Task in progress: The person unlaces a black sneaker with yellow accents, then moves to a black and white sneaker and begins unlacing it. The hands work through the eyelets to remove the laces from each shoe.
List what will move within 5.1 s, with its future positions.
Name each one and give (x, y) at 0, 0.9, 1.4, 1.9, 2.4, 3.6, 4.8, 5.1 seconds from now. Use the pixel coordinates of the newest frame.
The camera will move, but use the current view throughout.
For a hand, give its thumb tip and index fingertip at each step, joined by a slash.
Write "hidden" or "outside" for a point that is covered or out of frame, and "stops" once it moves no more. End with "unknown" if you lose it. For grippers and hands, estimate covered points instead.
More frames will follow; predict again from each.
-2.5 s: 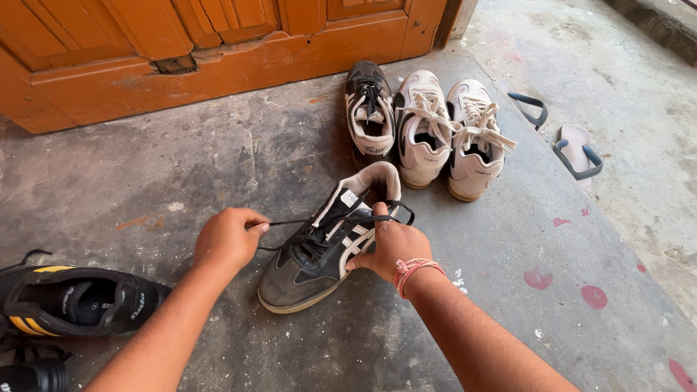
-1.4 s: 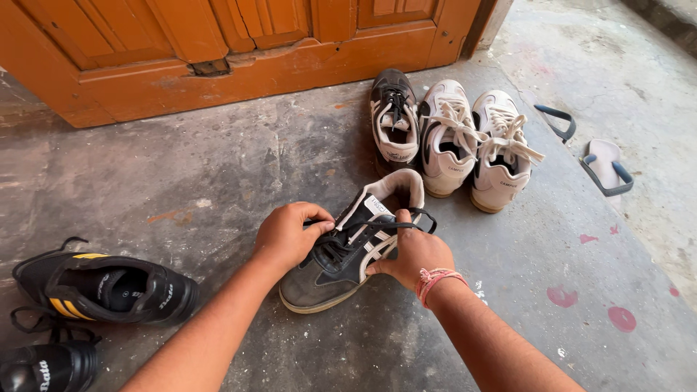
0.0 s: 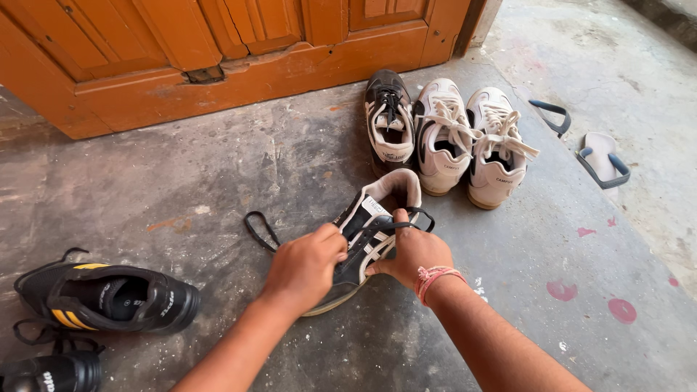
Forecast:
black shoelace: (333, 240) (336, 245) (343, 239) (342, 239) (333, 237) (338, 240) (343, 233) (342, 255)
left hand: (339, 250)/(337, 254) (328, 248)/(324, 249) (346, 244)/(339, 247) (357, 254)/(344, 243) (329, 221)/(325, 224) (352, 247)/(342, 239) (367, 219)/(358, 217) (336, 189)/(343, 180)

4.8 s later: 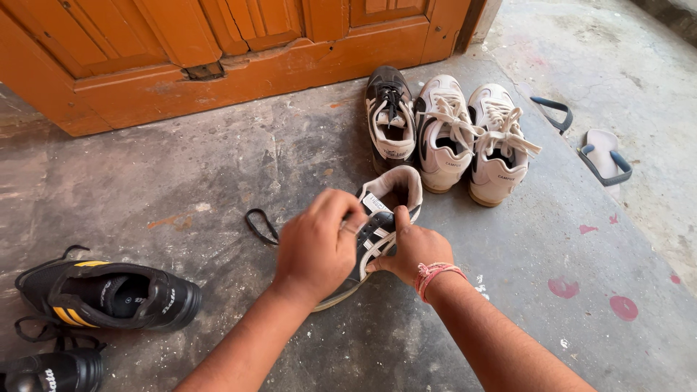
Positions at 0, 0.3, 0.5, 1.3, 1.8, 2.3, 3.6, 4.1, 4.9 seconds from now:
black shoelace: (344, 231) (343, 253) (340, 251) (392, 247) (341, 238) (344, 239) (336, 235) stops
left hand: (368, 216)/(359, 215) (337, 187)/(344, 178) (332, 232)/(317, 220) (419, 228)/(410, 219) (339, 210)/(333, 209) (324, 235)/(325, 238) (314, 230)/(316, 235) (330, 227)/(325, 228) (321, 225)/(318, 227)
right hand: (371, 273)/(401, 227) (377, 267)/(400, 223) (369, 273)/(400, 226) (397, 256)/(392, 234) (367, 275)/(402, 227) stops

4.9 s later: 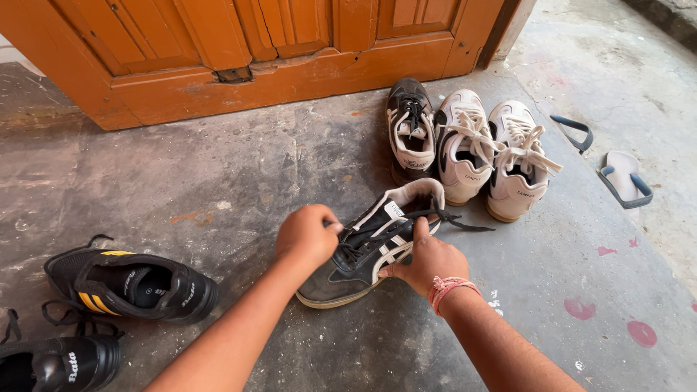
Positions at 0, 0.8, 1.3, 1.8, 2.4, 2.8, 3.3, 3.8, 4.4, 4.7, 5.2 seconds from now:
black shoelace: (354, 238) (347, 238) (352, 241) (342, 236) (331, 233) (344, 240) (278, 261) (342, 233) (349, 229) (348, 241) (355, 233)
left hand: (338, 228)/(335, 231) (329, 220)/(323, 226) (344, 229)/(336, 231) (325, 221)/(323, 214) (304, 229)/(301, 230) (332, 228)/(327, 227) (236, 214)/(235, 222) (331, 206)/(325, 211) (359, 252)/(353, 252) (344, 245)/(339, 244) (361, 261)/(353, 251)

